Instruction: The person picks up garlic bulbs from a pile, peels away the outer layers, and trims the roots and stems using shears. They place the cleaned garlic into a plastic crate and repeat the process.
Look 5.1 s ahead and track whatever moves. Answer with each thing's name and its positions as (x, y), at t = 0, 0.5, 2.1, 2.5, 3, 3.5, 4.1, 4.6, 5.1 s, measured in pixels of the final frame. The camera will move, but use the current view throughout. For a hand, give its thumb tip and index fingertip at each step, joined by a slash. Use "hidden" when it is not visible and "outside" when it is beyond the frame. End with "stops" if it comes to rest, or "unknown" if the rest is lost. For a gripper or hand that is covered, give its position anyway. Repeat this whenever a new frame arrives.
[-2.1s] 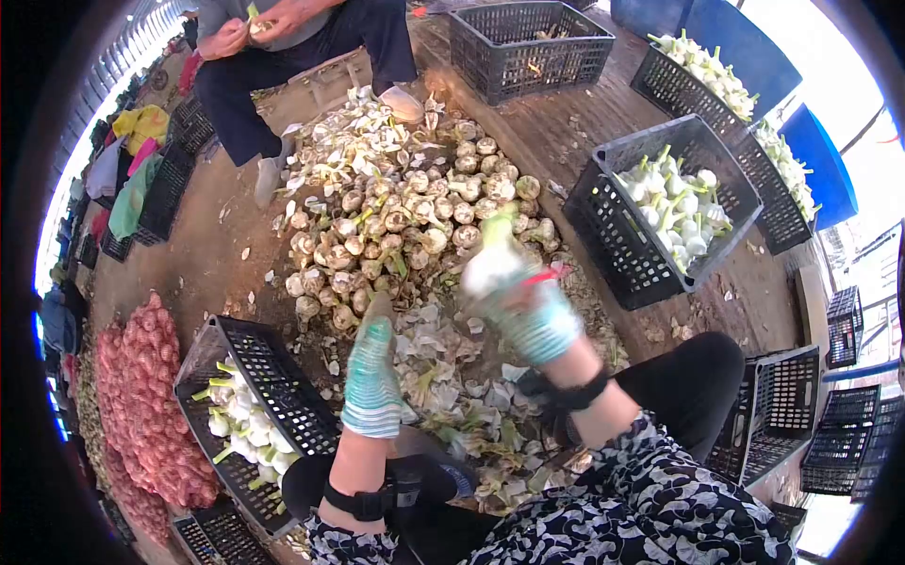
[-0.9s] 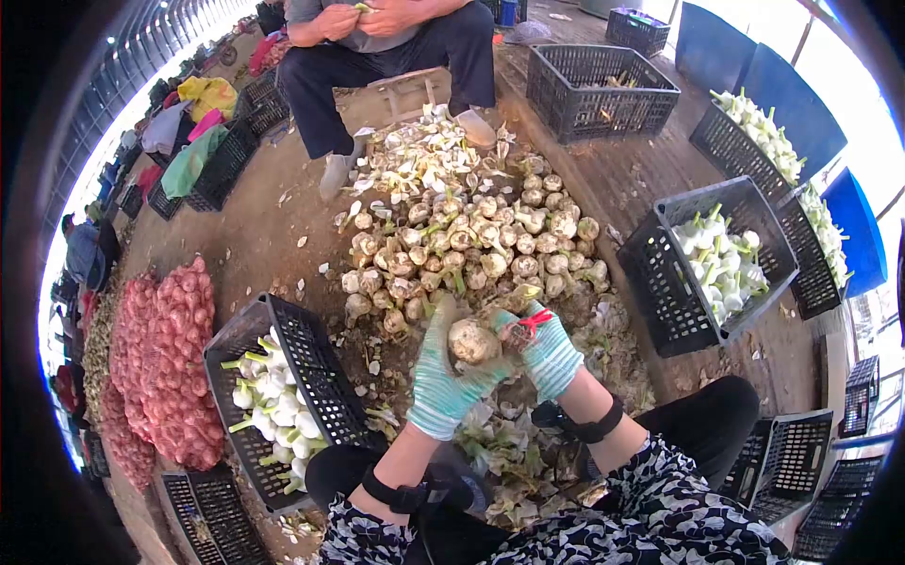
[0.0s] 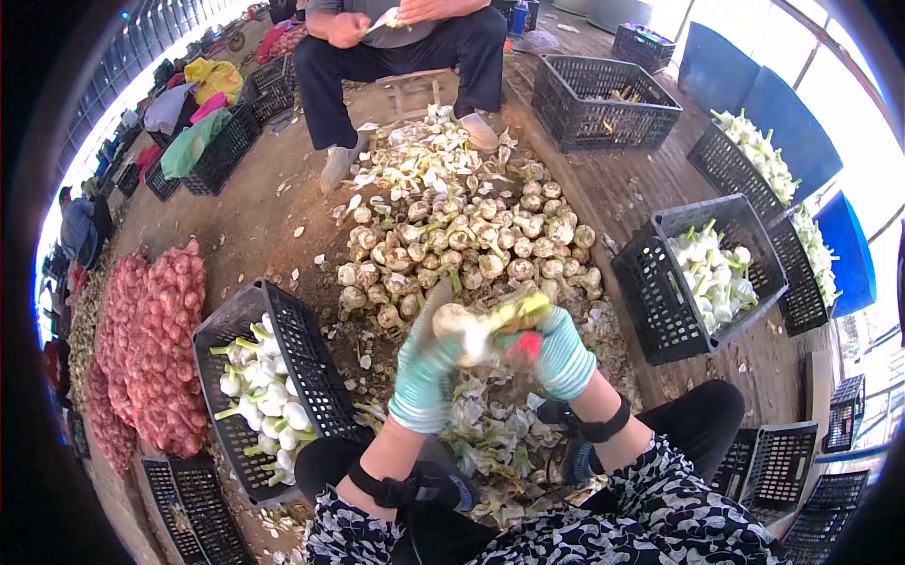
small red-handled knife: (523, 345) (563, 333) (517, 370) (559, 316) (531, 314) (472, 382) (578, 340) (535, 323) (521, 323)
garlic bulb: (461, 329) (473, 341) (483, 347) (487, 356) (431, 355) (433, 357) hidden hidden hidden
left hand: (472, 340)/(445, 291) (471, 347)/(472, 310) (497, 382)/(482, 316) (495, 389)/(484, 320) (405, 315)/(426, 309) (411, 315)/(423, 311) (361, 309)/(335, 289) (459, 329)/(446, 297) (479, 352)/(439, 302)
right hand: (498, 349)/(496, 319) (542, 322)/(516, 322) (511, 361)/(510, 332) (536, 324)/(528, 310) (513, 329)/(514, 322) (459, 387)/(464, 370) (583, 346)/(589, 339) (518, 294)/(500, 298) (499, 302)/(484, 310)

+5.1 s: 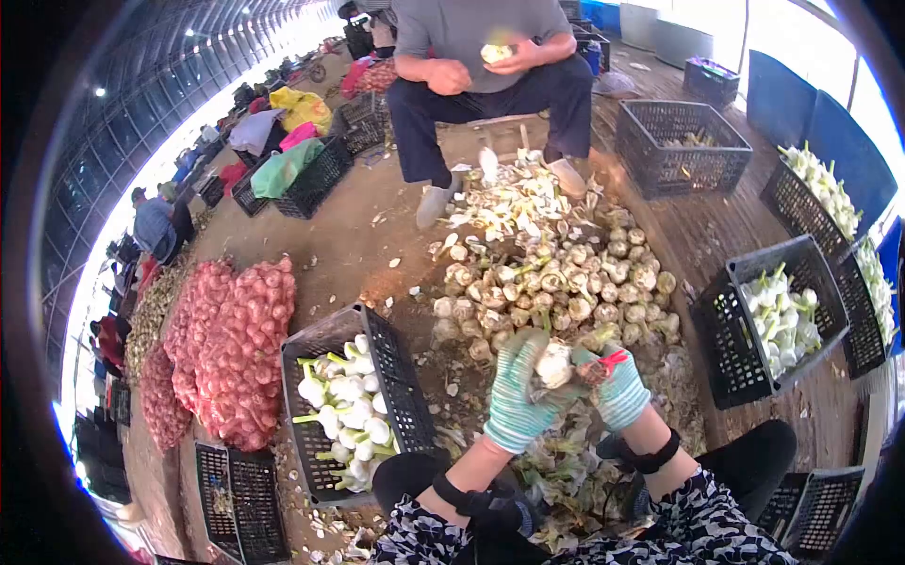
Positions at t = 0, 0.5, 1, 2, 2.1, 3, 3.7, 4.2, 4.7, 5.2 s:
small red-handled knife: (608, 362) (607, 364) (606, 375) (634, 347) (615, 398) (628, 368) (587, 404) (609, 378) (603, 389) (585, 393)
garlic bulb: (556, 363) (562, 374) (552, 370) (592, 421) (584, 403) (542, 404) (549, 404) (543, 408) (533, 394) (540, 403)
left hand: (573, 383)/(546, 339) (575, 389)/(547, 345) (553, 369)/(547, 353) (587, 445)/(597, 385) (581, 428)/(583, 371) (516, 354)/(550, 364) (537, 364)/(544, 364) (521, 362)/(536, 365) (525, 361)/(527, 347) (526, 358)/(529, 342)
right hand: (590, 342)/(576, 349) (610, 343)/(591, 359) (610, 347)/(591, 345) (620, 348)/(620, 343) (627, 396)/(625, 376) (583, 376)/(575, 378) (579, 384)/(565, 385) (594, 378)/(583, 374) (596, 387)/(588, 378) (584, 366)/(567, 372)

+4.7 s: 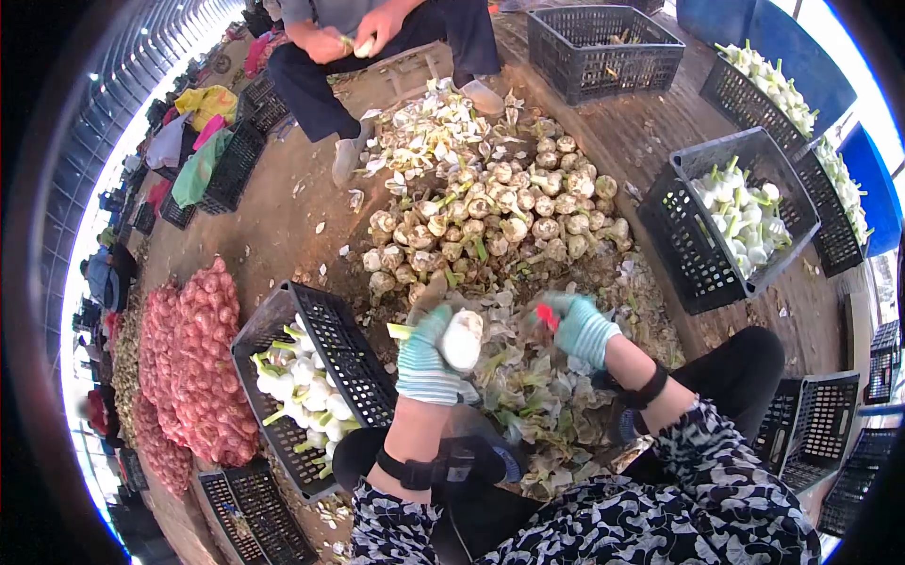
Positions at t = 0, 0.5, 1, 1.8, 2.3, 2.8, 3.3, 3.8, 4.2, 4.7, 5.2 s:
small red-handled knife: (546, 316) (515, 330) (520, 319) (536, 318) (516, 363) (510, 369) (496, 407) (532, 352) (523, 285) (520, 213) (506, 270)
garlic bulb: (460, 340) (464, 352) (447, 351) (442, 362) (437, 378) (445, 374) (445, 391) (421, 397) (282, 353) hidden hidden
garlic bulb: hidden hidden hidden hidden hidden hidden hidden hidden hidden (474, 243) (447, 290)
left hand: (440, 304)/(442, 287) (430, 304)/(436, 283) (391, 303)/(422, 284) (386, 317)/(419, 296) (381, 327)/(414, 307) (391, 332)/(404, 319) (396, 346)/(404, 333) (383, 339)/(401, 331) (293, 328)/(255, 324) (406, 289)/(404, 279) (459, 302)/(429, 269)
right hand: (538, 316)/(527, 307) (506, 299)/(490, 308) (528, 325)/(530, 319) (517, 324)/(507, 316) (497, 374)/(480, 351) (509, 318)/(466, 336) (481, 382)/(470, 381) (513, 356)/(493, 327) (525, 291)/(528, 282) (499, 222)/(493, 221) (484, 263)/(463, 262)

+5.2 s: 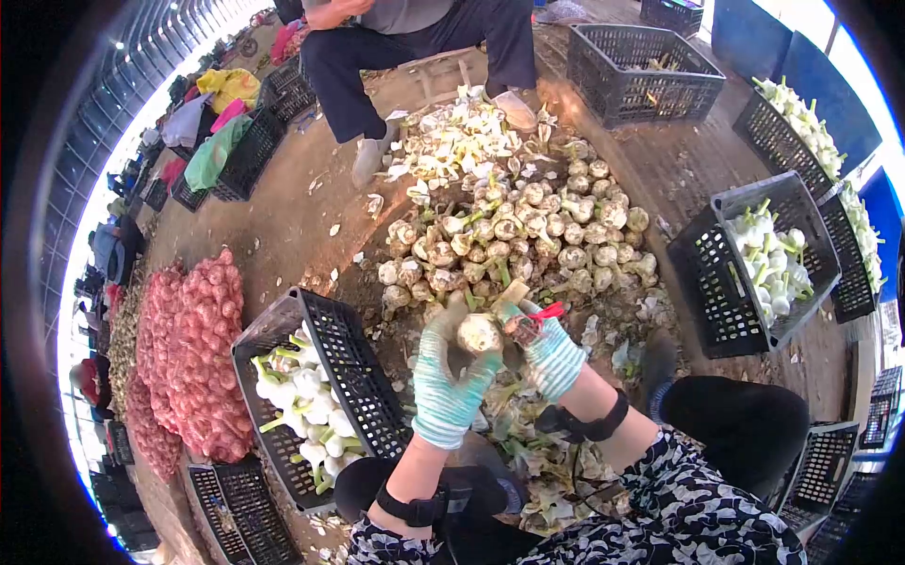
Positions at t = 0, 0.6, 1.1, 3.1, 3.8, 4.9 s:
small red-handled knife: (543, 314) (549, 328) (558, 320) (601, 313) (513, 395) (557, 362)
garlic bulb: (479, 333) (490, 344) (486, 342) (532, 368) (491, 360) (477, 368)
left hand: (495, 351)/(463, 311) (514, 363)/(480, 318) (515, 363)/(476, 316) (545, 385)/(535, 341) (480, 343)/(480, 324) (444, 330)/(466, 333)
right hand: (519, 304)/(496, 300) (517, 328)/(508, 326) (538, 328)/(520, 325) (581, 335)/(564, 324) (509, 374)/(517, 361) (530, 351)/(526, 335)

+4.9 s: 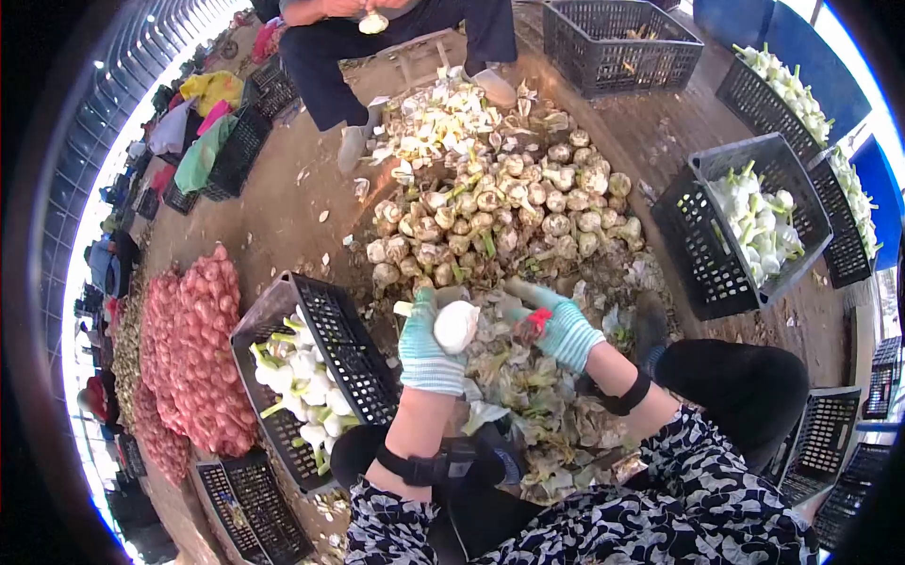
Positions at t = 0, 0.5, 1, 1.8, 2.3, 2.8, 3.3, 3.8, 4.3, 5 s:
small red-handled knife: (536, 319) (522, 357) (554, 243) (560, 274) (544, 305) (524, 330) (571, 303) (555, 281) (565, 285) (509, 371)
garlic bulb: hidden hidden (558, 220) (491, 289) (479, 300) (479, 317) (503, 323) (491, 331) (497, 320) (447, 330)
left hand: (421, 291)/(443, 293) (425, 293)/(443, 295) (473, 291)/(475, 289) (482, 293)/(470, 269) (488, 313)/(462, 275) (454, 296)/(486, 293) (490, 318)/(496, 296) (500, 339)/(499, 298) (512, 337)/(482, 285) (423, 296)/(437, 280)
right hand: (508, 309)/(504, 294) (498, 323)/(486, 318) (569, 243)/(566, 225) (539, 268)/(517, 261) (524, 285)/(509, 272) (516, 305)/(504, 298) (541, 314)/(529, 298) (556, 278)/(549, 273) (531, 295)/(520, 284) (519, 358)/(520, 349)

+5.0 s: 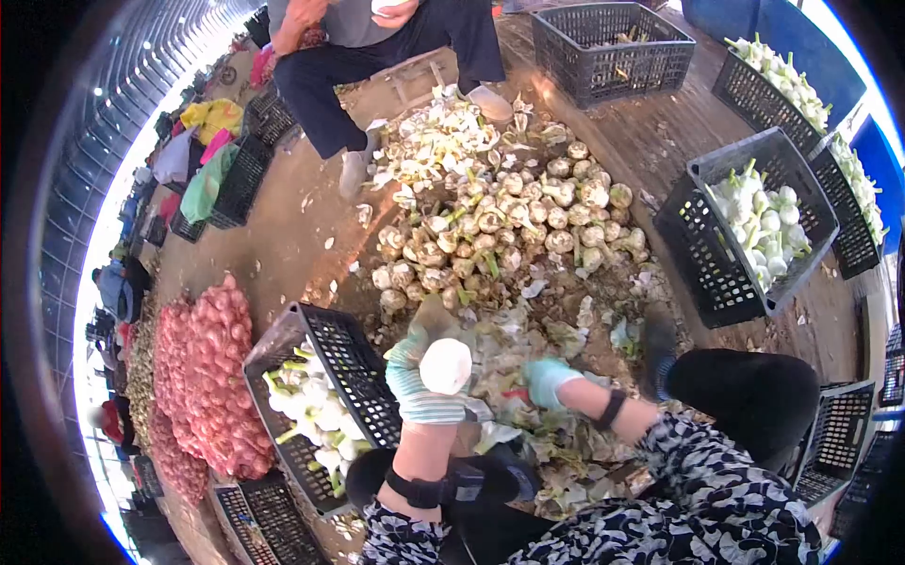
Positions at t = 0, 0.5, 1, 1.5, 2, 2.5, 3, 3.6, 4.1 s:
small red-handled knife: (516, 394) (552, 318) (605, 242) (562, 312) (550, 319) (539, 327) (542, 340) (529, 363) (579, 315)
garlic bulb: (445, 366) (517, 324) hidden hidden hidden hidden hidden hidden hidden
garlic bulb: hidden hidden (620, 242) (499, 327) (483, 338) (482, 341) (480, 336) (481, 343) (501, 319)
left hand: (420, 334)/(433, 317) (466, 315)/(454, 295) (493, 320)/(492, 310) (473, 317)/(497, 313) (497, 356)/(462, 315) (447, 324)/(482, 325) (465, 334)/(472, 312) (498, 353)/(490, 324) (491, 350)/(497, 304)
right hand: (525, 380)/(525, 371) (515, 329)/(510, 303) (599, 248)/(607, 243) (543, 305)/(532, 283) (530, 299)/(512, 305) (534, 303)/(515, 309) (533, 303)/(514, 305) (512, 353)/(515, 326) (553, 321)/(535, 317)

